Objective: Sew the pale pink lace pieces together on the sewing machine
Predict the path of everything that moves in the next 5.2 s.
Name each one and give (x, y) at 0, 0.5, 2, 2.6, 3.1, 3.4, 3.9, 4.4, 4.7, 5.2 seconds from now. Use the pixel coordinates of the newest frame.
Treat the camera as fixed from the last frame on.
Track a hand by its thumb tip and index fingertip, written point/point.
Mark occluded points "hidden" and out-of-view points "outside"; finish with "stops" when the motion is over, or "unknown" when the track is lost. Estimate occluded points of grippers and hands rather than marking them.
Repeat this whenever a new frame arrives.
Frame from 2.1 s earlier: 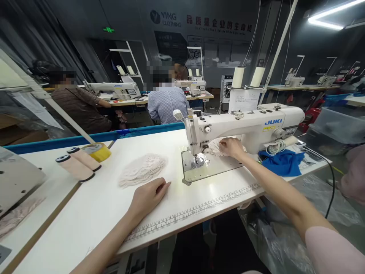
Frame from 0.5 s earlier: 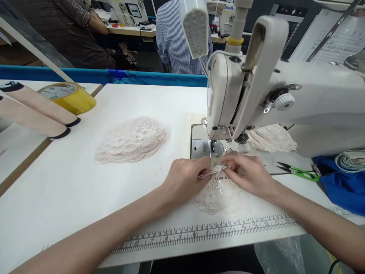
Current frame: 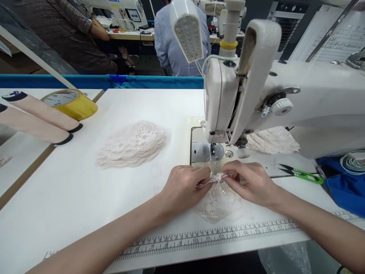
pale pink lace piece: (218, 196) (218, 198) (219, 201) (219, 202) (215, 212) (218, 184) (221, 183) (221, 179) (220, 177) (221, 175)
left hand: (207, 178)/(197, 188) (207, 179)/(198, 189) (209, 178)/(214, 182) (212, 180)/(219, 179) (216, 194)/(212, 205) (211, 176)/(210, 162) (217, 180)/(218, 167) (217, 176)/(217, 161) (218, 176)/(217, 160) (216, 173)/(217, 160)
right hand: (226, 177)/(221, 172) (225, 180)/(220, 177) (228, 184)/(221, 188) (228, 188)/(226, 196) (225, 188)/(225, 195) (218, 161)/(216, 163) (225, 161)/(220, 157) (222, 162)/(220, 155) stops

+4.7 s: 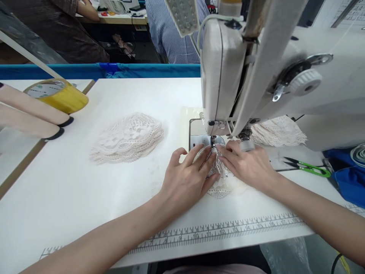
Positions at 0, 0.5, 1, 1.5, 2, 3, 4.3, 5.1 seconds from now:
pale pink lace piece: (221, 172) (222, 170) (219, 164) (220, 159) (217, 156) (216, 154) (214, 153) (213, 145)
left hand: (218, 171)/(217, 154) (216, 167)/(217, 153) (218, 193)/(212, 174) (209, 165)/(213, 158) (214, 159)/(202, 177) (209, 166)/(216, 158) (208, 172)/(218, 164) (212, 166)/(216, 154)
right hand: (222, 155)/(219, 148) (223, 154)/(220, 147) (227, 186)/(227, 177) (228, 166)/(224, 163) (227, 158)/(220, 159) (227, 159)/(221, 162) (224, 165)/(219, 166) (222, 156)/(219, 155)

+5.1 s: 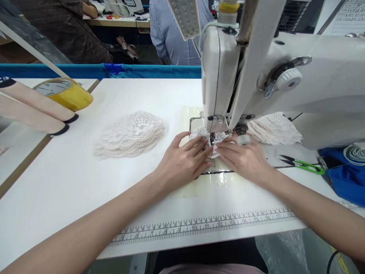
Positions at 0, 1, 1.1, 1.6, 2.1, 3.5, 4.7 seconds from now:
pale pink lace piece: (212, 142) (206, 133) (205, 132) (205, 132) (206, 131) (218, 162) (215, 155)
left hand: (211, 161)/(215, 151) (212, 163)/(217, 151) (212, 163)/(216, 149) (213, 163)/(214, 147) (207, 152)/(210, 140) (215, 170)/(216, 152) (207, 169)/(215, 158)
right hand: (221, 152)/(218, 151) (220, 154)/(217, 148) (220, 153)/(217, 147) (220, 152)/(220, 147) (220, 152)/(220, 146) (224, 152)/(221, 149) (226, 162)/(219, 165)

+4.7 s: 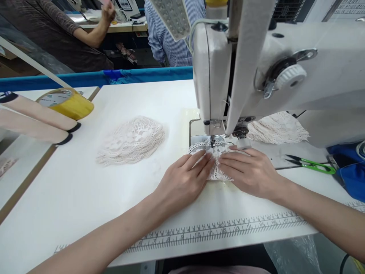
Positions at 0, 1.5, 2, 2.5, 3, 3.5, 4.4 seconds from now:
pale pink lace piece: (216, 158) (213, 150) (213, 145) (211, 142) (206, 137) (206, 133) (220, 195)
left hand: (208, 173)/(217, 161) (207, 167)/(216, 158) (211, 171)/(216, 160) (211, 169)/(214, 155) (212, 165)/(213, 151) (210, 158)/(212, 142) (210, 163)/(203, 161)
right hand: (228, 166)/(221, 169) (226, 161)/(217, 162) (227, 161)/(218, 160) (222, 158)/(218, 156) (219, 158)/(216, 152) (221, 157)/(217, 149) (233, 173)/(230, 184)

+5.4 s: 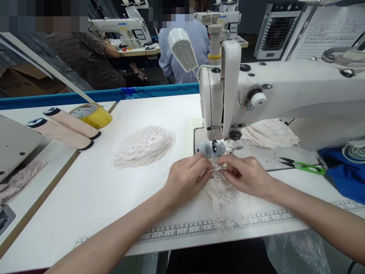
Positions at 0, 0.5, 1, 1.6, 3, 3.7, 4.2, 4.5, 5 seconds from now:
pale pink lace piece: (222, 193) (224, 193) (225, 198) (230, 192) (226, 175) (225, 173) (222, 161) (222, 151) (222, 155)
left hand: (210, 167)/(208, 173) (212, 169)/(210, 174) (213, 172)/(215, 173) (217, 171)/(217, 164) (216, 169)/(220, 159) (217, 167)/(218, 157) (215, 169)/(218, 157) (214, 152)/(215, 155) (214, 168)/(219, 162)
right hand: (224, 170)/(218, 165) (226, 167)/(218, 167) (227, 175)/(225, 178) (222, 160)/(218, 163) (221, 157)/(219, 150) (223, 155)/(220, 147) (221, 169)/(221, 161) (225, 156)/(224, 152) (226, 164)/(221, 164)

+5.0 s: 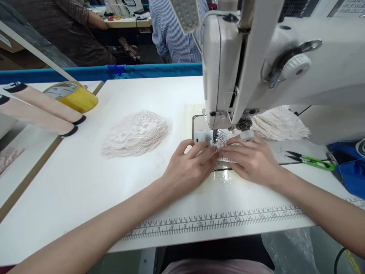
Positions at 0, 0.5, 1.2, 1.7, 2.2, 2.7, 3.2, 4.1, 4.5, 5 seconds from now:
pale pink lace piece: (224, 147) (223, 147) (222, 145) (222, 142) (222, 138) (224, 139) (226, 152) (208, 140) stops
left hand: (214, 161)/(221, 154) (214, 163)/(219, 153) (214, 160)/(217, 151) (213, 156)/(218, 150) (214, 154)/(217, 145) (214, 154)/(219, 146) (215, 167)/(215, 157) (220, 163)/(219, 149) (218, 164)/(219, 148) (212, 161)/(216, 157)
right hand: (229, 157)/(223, 157) (229, 156)/(222, 157) (230, 152)/(219, 148) (230, 151)/(220, 144) (229, 150)/(220, 142) (229, 147)/(224, 142) (245, 141)/(233, 142) (236, 150)/(222, 149) (236, 150)/(221, 150) (232, 149)/(220, 149)

